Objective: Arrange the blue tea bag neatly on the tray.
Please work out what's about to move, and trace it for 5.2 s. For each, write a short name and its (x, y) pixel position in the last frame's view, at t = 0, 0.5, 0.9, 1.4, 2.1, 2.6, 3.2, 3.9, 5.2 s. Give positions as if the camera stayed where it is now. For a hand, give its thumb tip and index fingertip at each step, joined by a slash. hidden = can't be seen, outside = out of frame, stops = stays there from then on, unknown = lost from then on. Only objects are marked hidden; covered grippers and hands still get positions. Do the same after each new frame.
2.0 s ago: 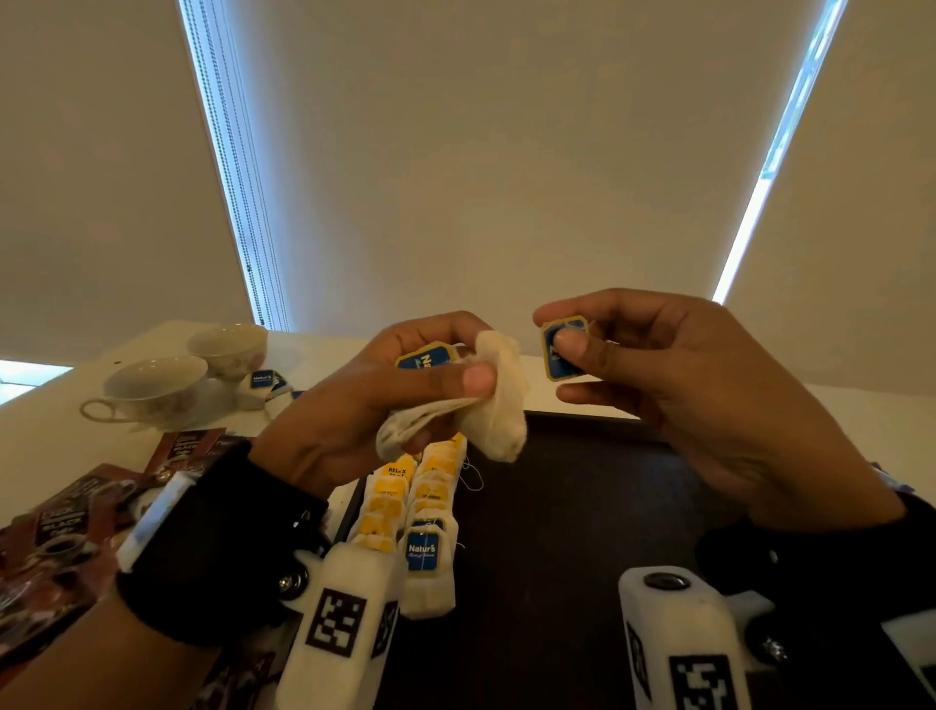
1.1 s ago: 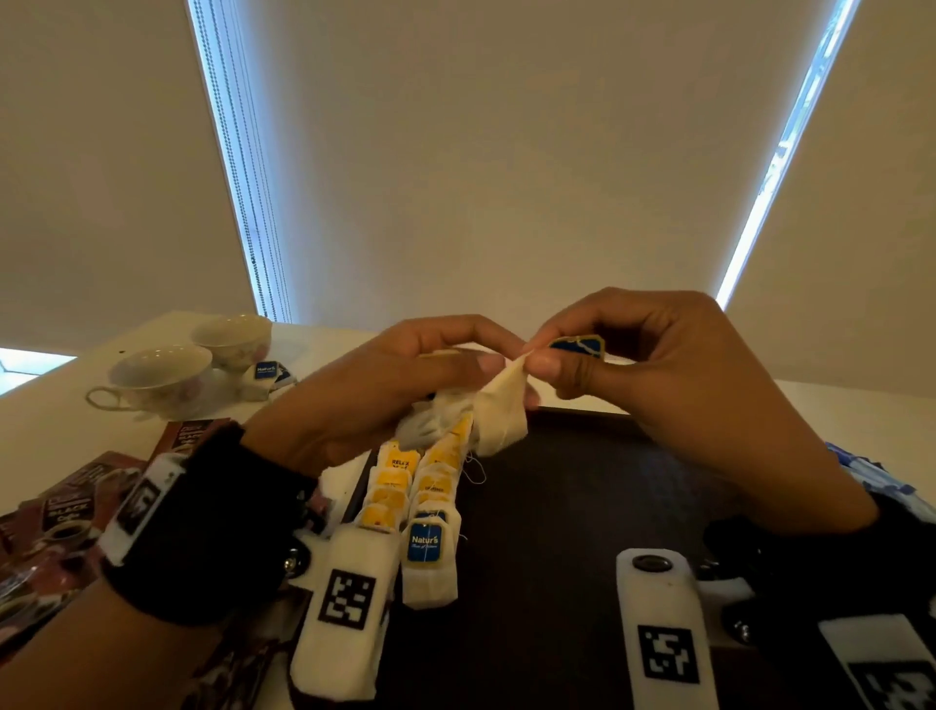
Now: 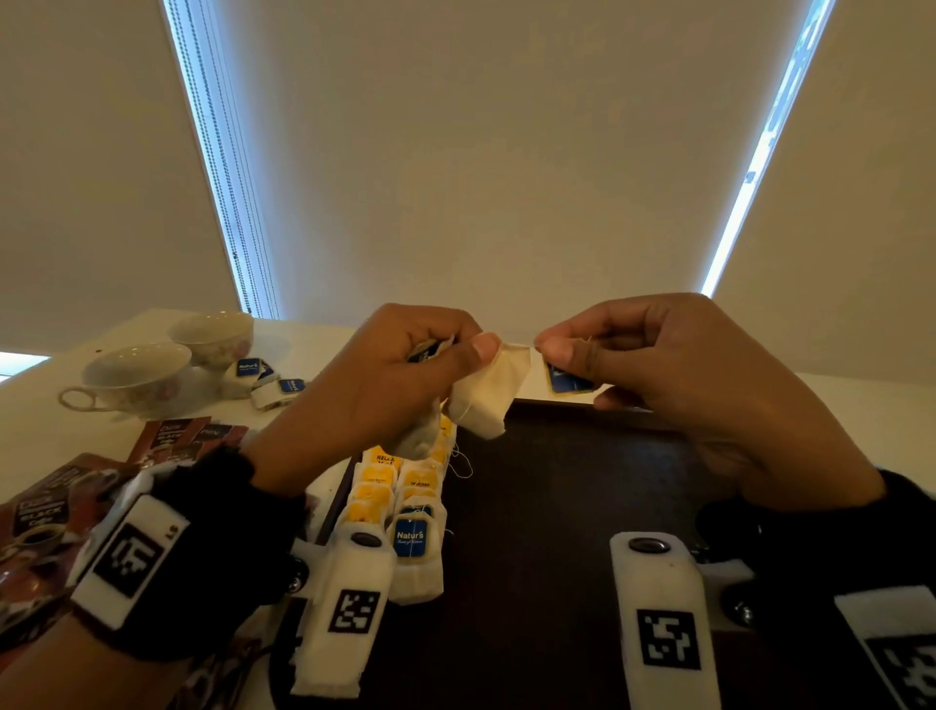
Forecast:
blue-tagged tea bag: (488, 388) (503, 402) (512, 412) (501, 414) (391, 598) (389, 581) (397, 571) (309, 555) (309, 555)
blue-tagged tea bag: (420, 430) (428, 436) (424, 447) (402, 451) (239, 328) (250, 334) (279, 344) (381, 391) (406, 498)
left hand: (507, 330)/(498, 367) (511, 339)/(515, 377) (524, 377)/(514, 405) (506, 369)/(486, 424) (317, 211)/(350, 258) (325, 224)/(356, 264) (342, 235)/(370, 285) (395, 278)/(418, 354) (411, 435)/(418, 432)
right hand: (540, 342)/(535, 341) (515, 375)/(522, 337) (529, 358)/(532, 306) (507, 380)/(496, 364) (411, 565)/(409, 547) (394, 566)/(406, 516) (397, 599)/(388, 558) (405, 384)/(405, 399) (411, 477)/(400, 451)

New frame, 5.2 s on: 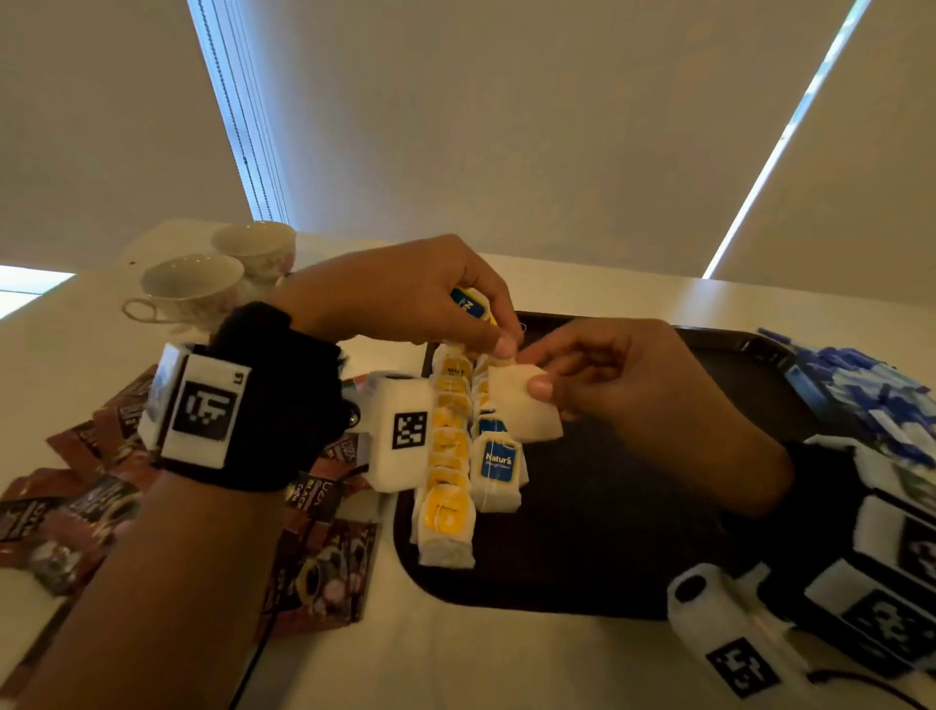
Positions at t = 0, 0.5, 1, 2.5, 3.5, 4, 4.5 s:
blue-tagged tea bag: (522, 403) (504, 496) (505, 490) (502, 502) (498, 483) stops
blue-tagged tea bag: (336, 304) (336, 304) (336, 304) (336, 304) (336, 304) (336, 304) (354, 312)
left hand: (524, 344)/(521, 342) (498, 300)/(504, 288) (483, 242)/(509, 274) (465, 271)/(480, 246) (299, 207)/(302, 195) (368, 279)/(330, 266) (383, 311)/(347, 284)
right hand: (525, 384)/(518, 359) (504, 470)/(501, 460) (460, 455)/(490, 436) (479, 485)/(490, 454) (513, 487)/(483, 410) unknown

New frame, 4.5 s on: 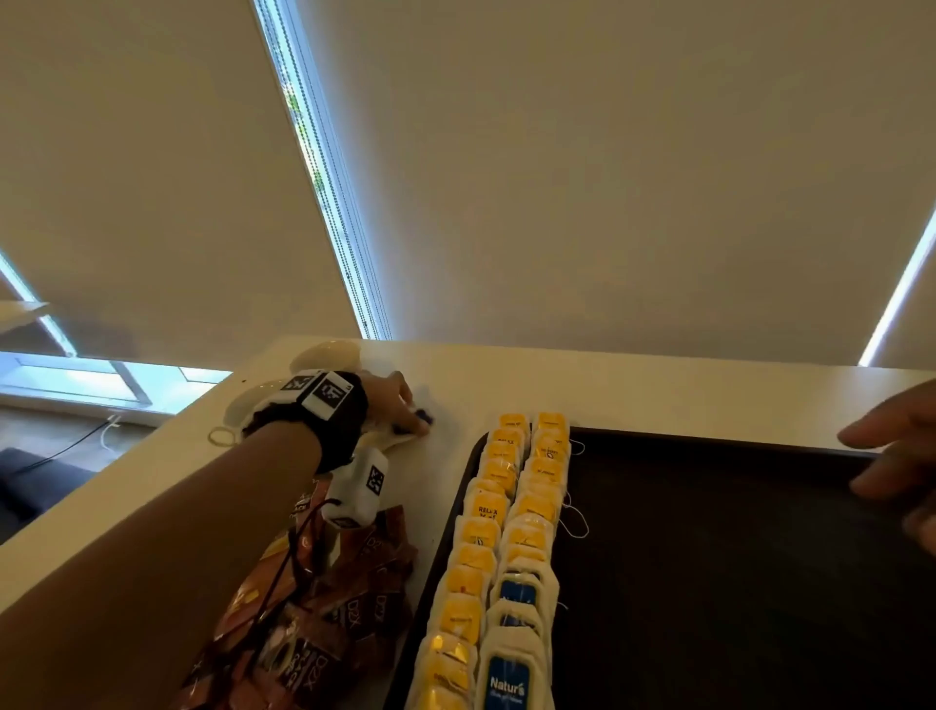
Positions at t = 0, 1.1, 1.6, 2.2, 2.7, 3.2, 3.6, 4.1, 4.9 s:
blue-tagged tea bag: (405, 426) (550, 453) (521, 486) (540, 603) outside outside outside outside outside
blue-tagged tea bag: hidden hidden hidden (414, 424) (429, 420) (425, 419) (428, 423) (441, 428) (506, 498)
blue-tagged tea bag: hidden (499, 501) (451, 522) (382, 466) (398, 463) (391, 464) (391, 470) (405, 475) (439, 538)
blue-tagged tea bag: hidden hidden (465, 448) (384, 405) (398, 397) (394, 395) (394, 403) (409, 408) (466, 462)
left hand: (429, 427)/(401, 396) (578, 472)/(568, 466) (520, 508)/(543, 489) (442, 445)/(471, 421) (457, 439)/(486, 413) (449, 441)/(479, 410) (451, 450)/(481, 418) (467, 453)/(491, 426) (512, 564)/(540, 481)
right hand: (910, 602)/(871, 497) (556, 462)/(562, 453) (554, 478)/(552, 477) (557, 578)/(560, 573) outside outside/(498, 699) outside outside (512, 499)/(507, 498)

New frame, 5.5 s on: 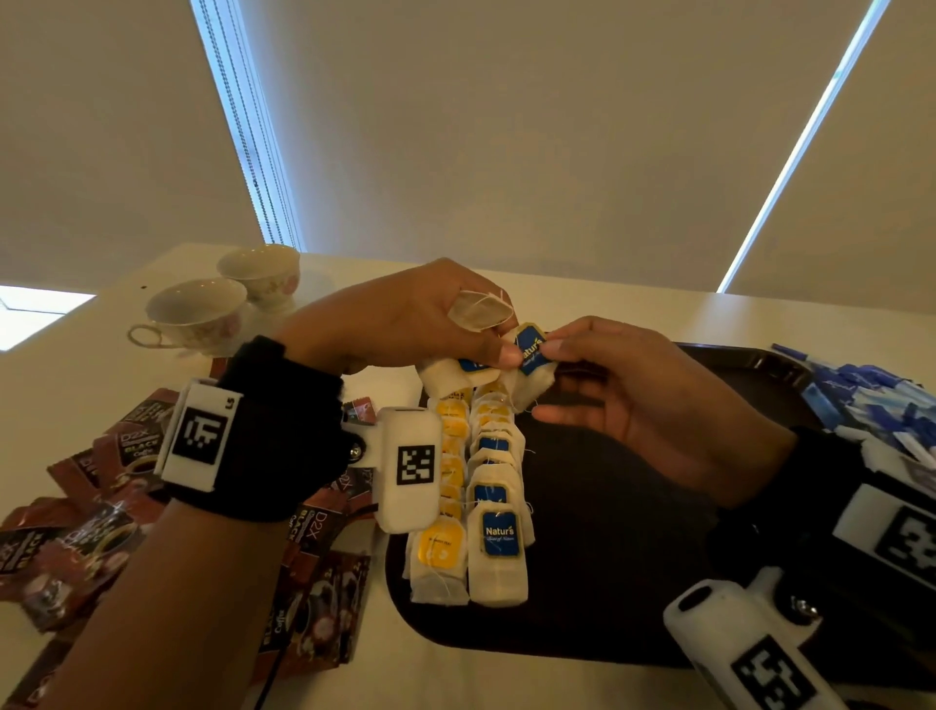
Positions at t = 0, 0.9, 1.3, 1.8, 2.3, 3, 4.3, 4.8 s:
blue-tagged tea bag: (528, 365) (515, 419) (521, 524) (501, 578) (497, 575) (498, 538) (499, 548) (499, 548)
blue-tagged tea bag: (456, 372) (450, 386) (437, 378) (424, 373) (414, 368) (409, 364) (513, 380) (502, 575)
blue-tagged tea bag: (478, 309) (482, 329) (472, 321) (458, 313) (446, 309) (440, 303) (469, 300) (457, 293)
left hand: (527, 354)/(507, 354) (524, 378)/(509, 384) (510, 379)/(513, 370) (495, 373)/(507, 365) (483, 362)/(496, 355) (476, 354)/(489, 347) (516, 348)/(506, 350) (505, 336)/(503, 341)
right hand: (543, 344)/(535, 348) (524, 448)/(520, 377) (532, 511)/(518, 487) (493, 562)/(492, 522) (471, 616)/(455, 548) (475, 553)/(461, 495) (534, 374)/(525, 380) (513, 558)/(510, 555)

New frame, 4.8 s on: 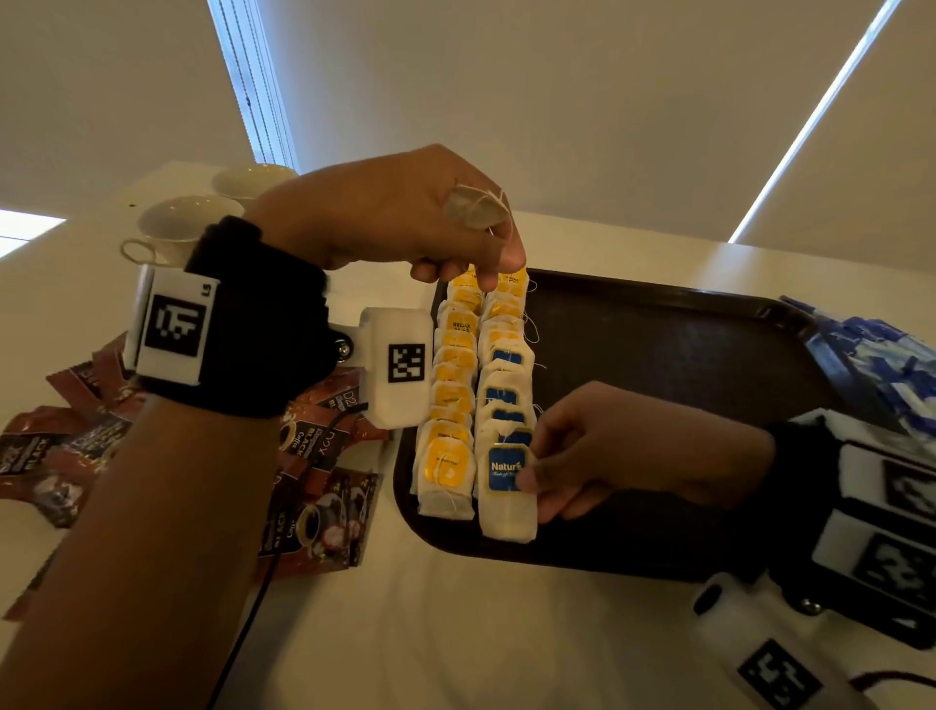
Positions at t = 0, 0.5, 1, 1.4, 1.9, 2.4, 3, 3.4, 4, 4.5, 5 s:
blue-tagged tea bag: (507, 490) (508, 491) (507, 467) stops
blue-tagged tea bag: (475, 206) (468, 202) (466, 209) (488, 267) (530, 259) (520, 310) (536, 294) (543, 285) (608, 218) (559, 331) (674, 120)
left hand: (524, 254)/(520, 263) (517, 246)/(516, 253) (515, 232)/(517, 249) (527, 231)/(551, 266) (582, 210)/(602, 275) (526, 275)/(548, 266) (512, 297)/(529, 258) (519, 333)/(517, 322) (523, 310)/(517, 315) (497, 147)/(496, 161) (590, 287)/(581, 290)
right hand: (518, 476)/(515, 474) (483, 520)/(470, 468) (471, 471)/(478, 430) (510, 260)/(520, 252) (514, 260)/(517, 253) (528, 297)/(506, 291) (556, 263)/(536, 271) (565, 253)/(547, 264) (634, 185)/(621, 200) (580, 293)/(539, 304) (709, 87)/(691, 76)

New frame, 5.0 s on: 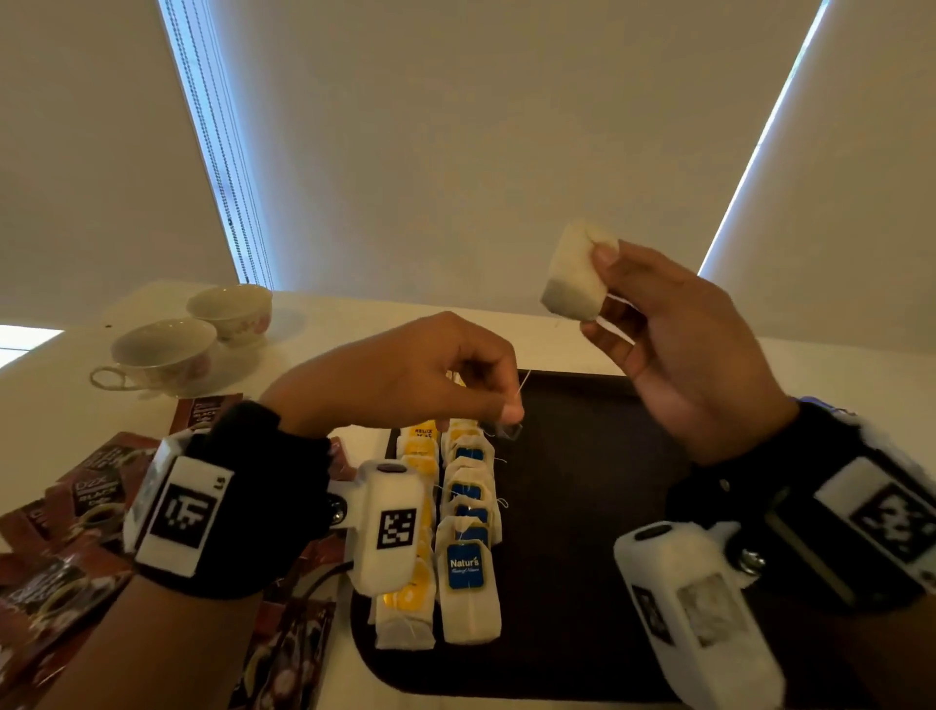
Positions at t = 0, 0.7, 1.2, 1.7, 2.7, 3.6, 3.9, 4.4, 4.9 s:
blue-tagged tea bag: (578, 271) (504, 395) (540, 383) (553, 381) (516, 404) (526, 382) (542, 378) (583, 330) (577, 358)
left hand: (526, 409)/(518, 411) (495, 310)/(514, 294) (494, 306)/(516, 286) (561, 366)/(581, 345) (511, 367)/(529, 354) (508, 356)/(510, 340) (476, 295)/(497, 277) (483, 398)/(519, 377) (489, 313)/(498, 310)
right hand: (603, 245)/(588, 236) (504, 399)/(487, 366) (557, 389)/(524, 356) (554, 366)/(510, 356) (529, 400)/(508, 386) (539, 380)/(513, 371) (552, 371)/(528, 368) (592, 316)/(574, 313) (579, 335)/(562, 340)

